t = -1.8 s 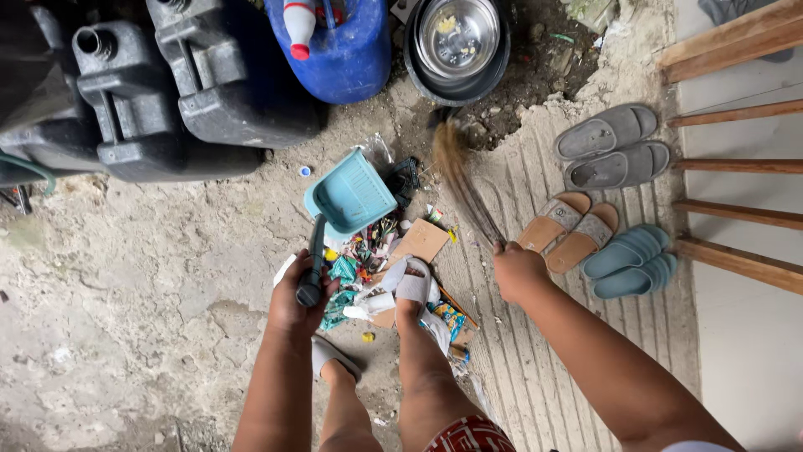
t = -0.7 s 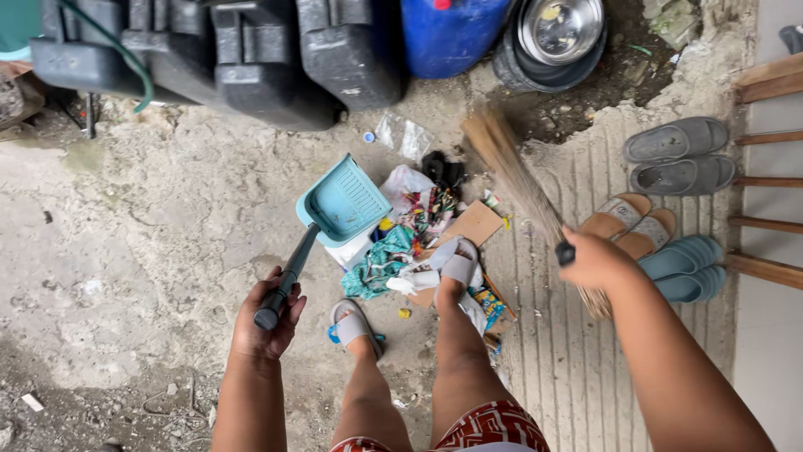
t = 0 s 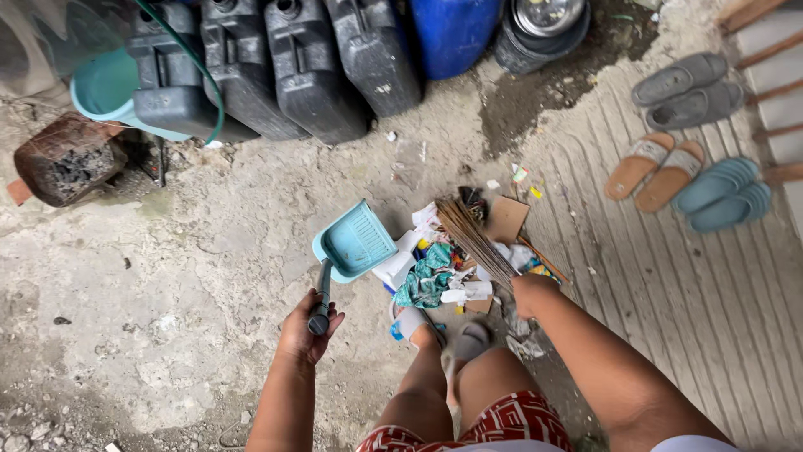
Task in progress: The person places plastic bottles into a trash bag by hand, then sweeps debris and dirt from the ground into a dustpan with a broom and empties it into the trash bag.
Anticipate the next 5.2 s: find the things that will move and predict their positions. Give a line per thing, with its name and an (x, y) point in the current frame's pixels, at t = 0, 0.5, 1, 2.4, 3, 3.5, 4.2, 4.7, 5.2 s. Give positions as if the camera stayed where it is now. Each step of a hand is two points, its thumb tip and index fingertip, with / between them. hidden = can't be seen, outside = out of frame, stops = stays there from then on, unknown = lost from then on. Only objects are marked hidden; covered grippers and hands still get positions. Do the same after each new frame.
light blue long-handled dustpan: (354, 245) (395, 272) (428, 311) (461, 388) (461, 378) (475, 373) (532, 376) (564, 382) (625, 385)
brown stick broom: (479, 247) (563, 315) (504, 357) (482, 437) (524, 429) outside (600, 434) outside outside
brown cardboard piece: (504, 221) (489, 241) (483, 228) stops
silver metal tube: hidden hidden hidden (579, 399) (541, 331) (526, 315) stops
left hand: (315, 296)/(321, 290) (348, 330)/(354, 324) (383, 362)/(383, 343) (399, 420)/(399, 394) (398, 420)/(395, 394) (417, 419)/(412, 393) (463, 412)/(456, 388) (498, 392)/(496, 386) (566, 396)/(560, 387)
right hand: (525, 315)/(516, 282) (593, 427)/(601, 372) (487, 436)/(504, 403) outside outside outside outside/(576, 451) outside outside

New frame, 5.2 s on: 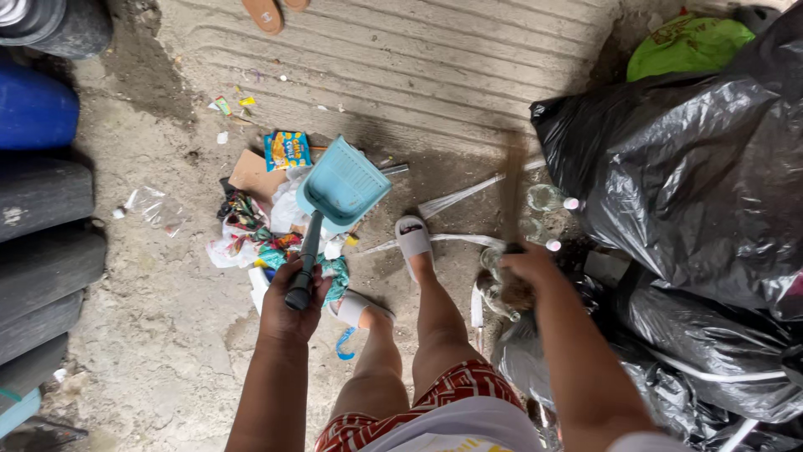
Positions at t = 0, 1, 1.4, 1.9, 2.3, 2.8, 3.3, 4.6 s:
light blue long-handled dustpan: (341, 188) (327, 189) (284, 204) (231, 247) (210, 264) (199, 257) (191, 261) (190, 255)
brown stick broom: (512, 213) (463, 143) (379, 176) (343, 154) (318, 123) (275, 128) (263, 125) (266, 123)
left hand: (299, 262)/(303, 255) (303, 259)/(308, 255) (269, 301)/(275, 286) (234, 342)/(244, 324) (220, 355)/(230, 335) (211, 349)/(225, 328) (210, 347)/(221, 328) (203, 331)/(218, 316)
right hand: (490, 265)/(497, 247) (487, 232)/(496, 182) (430, 241)/(415, 191) (399, 218)/(394, 184) (386, 191)/(371, 147) (357, 180)/(327, 136) (341, 148)/(312, 115) (355, 138)/(312, 122)

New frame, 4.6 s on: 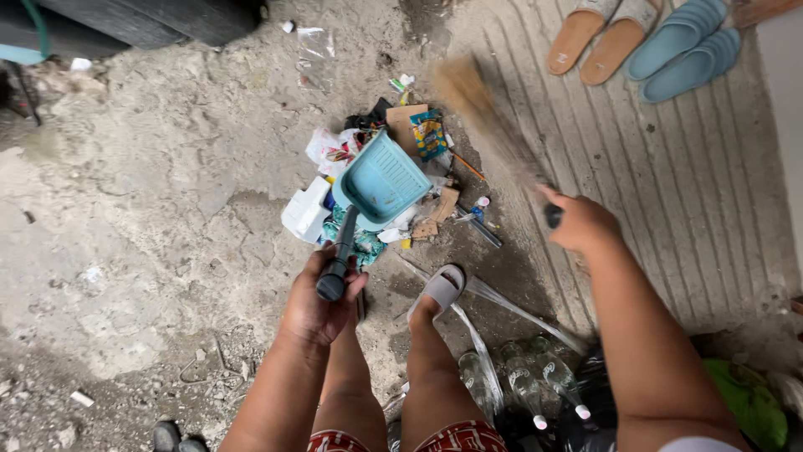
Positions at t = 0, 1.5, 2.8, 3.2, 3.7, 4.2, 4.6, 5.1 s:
light blue long-handled dustpan: (379, 185) (449, 228) (205, 228) (216, 175) (251, 215) (254, 229) (233, 258) (156, 321)
brown stick broom: (512, 148) (590, 273) (378, 265) (421, 285) (268, 269) (308, 282) (273, 326) (237, 407)
blue and yellow snack packet: (429, 133) (429, 133) (429, 133) (429, 133) (282, 84) (263, 87) stops
brown cardboard piece: (405, 124) (405, 124) (405, 124) (405, 124) (354, 131) (331, 148) (292, 183) (215, 185)
teal patterned wrapper: (355, 239) (355, 239) (355, 239) (355, 239) (350, 247) (361, 252) (352, 267) (352, 267)
white plastic container: (306, 211) (306, 211) (306, 211) (306, 211) (300, 246) (297, 273) stops
crumpled white plastic bag: (412, 177) (412, 177) (412, 177) (412, 177) (257, 149) (212, 165) stops
pink plastic cup: hidden hidden hidden hidden hidden (242, 201) (221, 225) (118, 287)
silver metal tube: (479, 226) (479, 226) (479, 226) (479, 226) (416, 217) (419, 223) stops
left hand: (325, 250)/(340, 246) (391, 285)/(399, 279) (146, 270)/(162, 271) (201, 203)/(204, 211) (242, 217)/(247, 220) (258, 252)/(261, 254) (189, 318)/(193, 322) (92, 434)/(99, 426)
right hand: (558, 238)/(539, 187) (602, 388)/(608, 330) (390, 356)/(408, 305) (392, 333)/(420, 308) (283, 348)/(303, 293) (312, 367)/(329, 316) (296, 426)/(301, 357) outside

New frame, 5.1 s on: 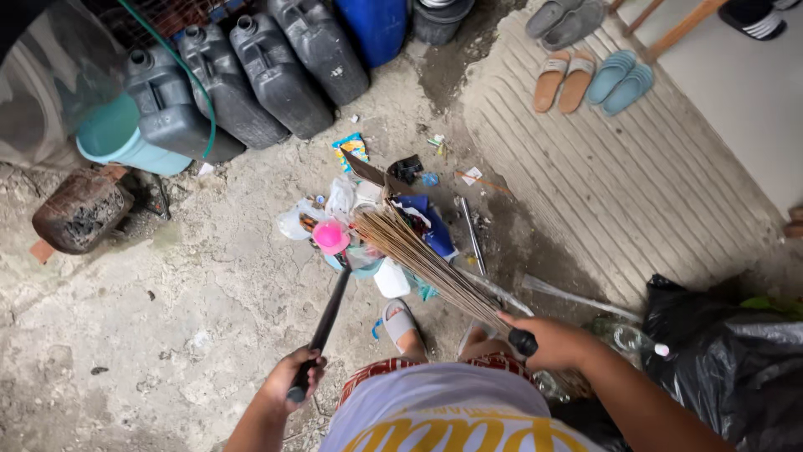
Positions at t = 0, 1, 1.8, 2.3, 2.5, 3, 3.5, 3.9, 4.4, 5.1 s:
light blue long-handled dustpan: (351, 260) (454, 282) (553, 308) outside outside outside outside outside outside outside
brown stick broom: (437, 274) (578, 375) outside outside outside outside outside outside outside outside
brown cardboard piece: (374, 173) (528, 233) (518, 269) (514, 281) stops
pink plastic cup: (330, 236) (465, 247) (586, 288) outside outside outside outside hidden hidden hidden
dark blue wrapper: (428, 223) (531, 334) (626, 405) outside outside outside outside outside outside hidden
left hand: (318, 347)/(317, 347) (380, 331)/(380, 328) (445, 295)/(451, 295) (658, 370)/(642, 366) outside outside outside (782, 443)/outside (766, 441)/outside outside
right hand: (527, 368)/(496, 308) outside/(618, 425) outside outside outside outside outside outside outside outside

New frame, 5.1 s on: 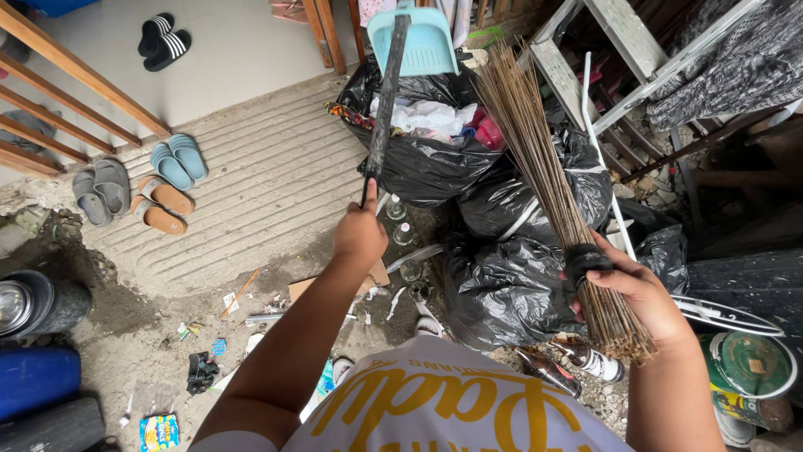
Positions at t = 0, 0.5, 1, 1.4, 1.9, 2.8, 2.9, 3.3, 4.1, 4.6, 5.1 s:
light blue long-handled dustpan: (410, 45) (410, 105) (323, 84) (249, 290) outside outside outside outside outside outside outside
brown stick broom: (547, 182) (520, 177) (470, 176) (374, 271) (294, 378) outside outside (260, 403) (254, 438) outside outside
teal patterned wrapper: (326, 377) (326, 377) (326, 377) (326, 377) (326, 377) (269, 429) outside outside outside outside outside
white plastic container: (265, 439) (265, 439) (265, 439) (265, 439) (265, 439) outside outside outside outside outside outside
left hand: (377, 227)/(370, 181) (377, 244)/(372, 199) (336, 247)/(319, 226) (258, 404)/(267, 407) outside outside outside outside outside outside outside
right hand: (592, 276)/(580, 232) (564, 261)/(556, 222) (520, 258)/(507, 213) (434, 320)/(421, 280) (354, 411)/(344, 372) outside/(338, 443) outside/(323, 445) (309, 411)/(288, 387) (301, 441)/(275, 420) outside outside/(331, 436)

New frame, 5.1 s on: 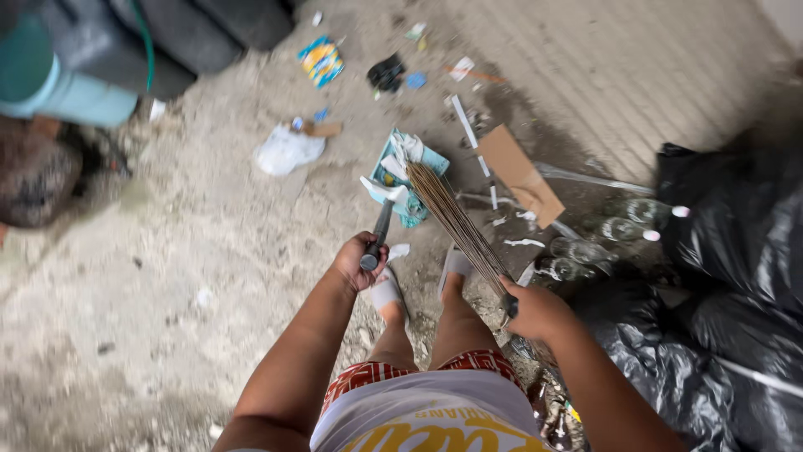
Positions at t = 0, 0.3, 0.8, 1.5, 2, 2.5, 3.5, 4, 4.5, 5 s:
light blue long-handled dustpan: (406, 173) (538, 156) outside outside outside outside outside (512, 114) (326, 170) (283, 154)
brown stick broom: (462, 236) (591, 264) outside outside outside outside outside (704, 267) (504, 171) (395, 53)
teal patterned wrapper: (412, 205) (516, 210) outside outside outside outside outside outside hidden hidden
white plastic container: (384, 190) (534, 177) outside outside outside stops
left hand: (375, 235)/(379, 243) (472, 195)/(475, 207) outside (783, 248)/outside outside (761, 220)/outside (768, 180)/(760, 162) (426, 207)/(431, 219) (289, 222)/(298, 230) (268, 230)/(280, 232)
right hand: (517, 327)/(501, 274) (624, 400)/(625, 328) outside outside outside outside outside (737, 377)/(733, 310) (535, 263)/(541, 208) (441, 101)/(428, 65)

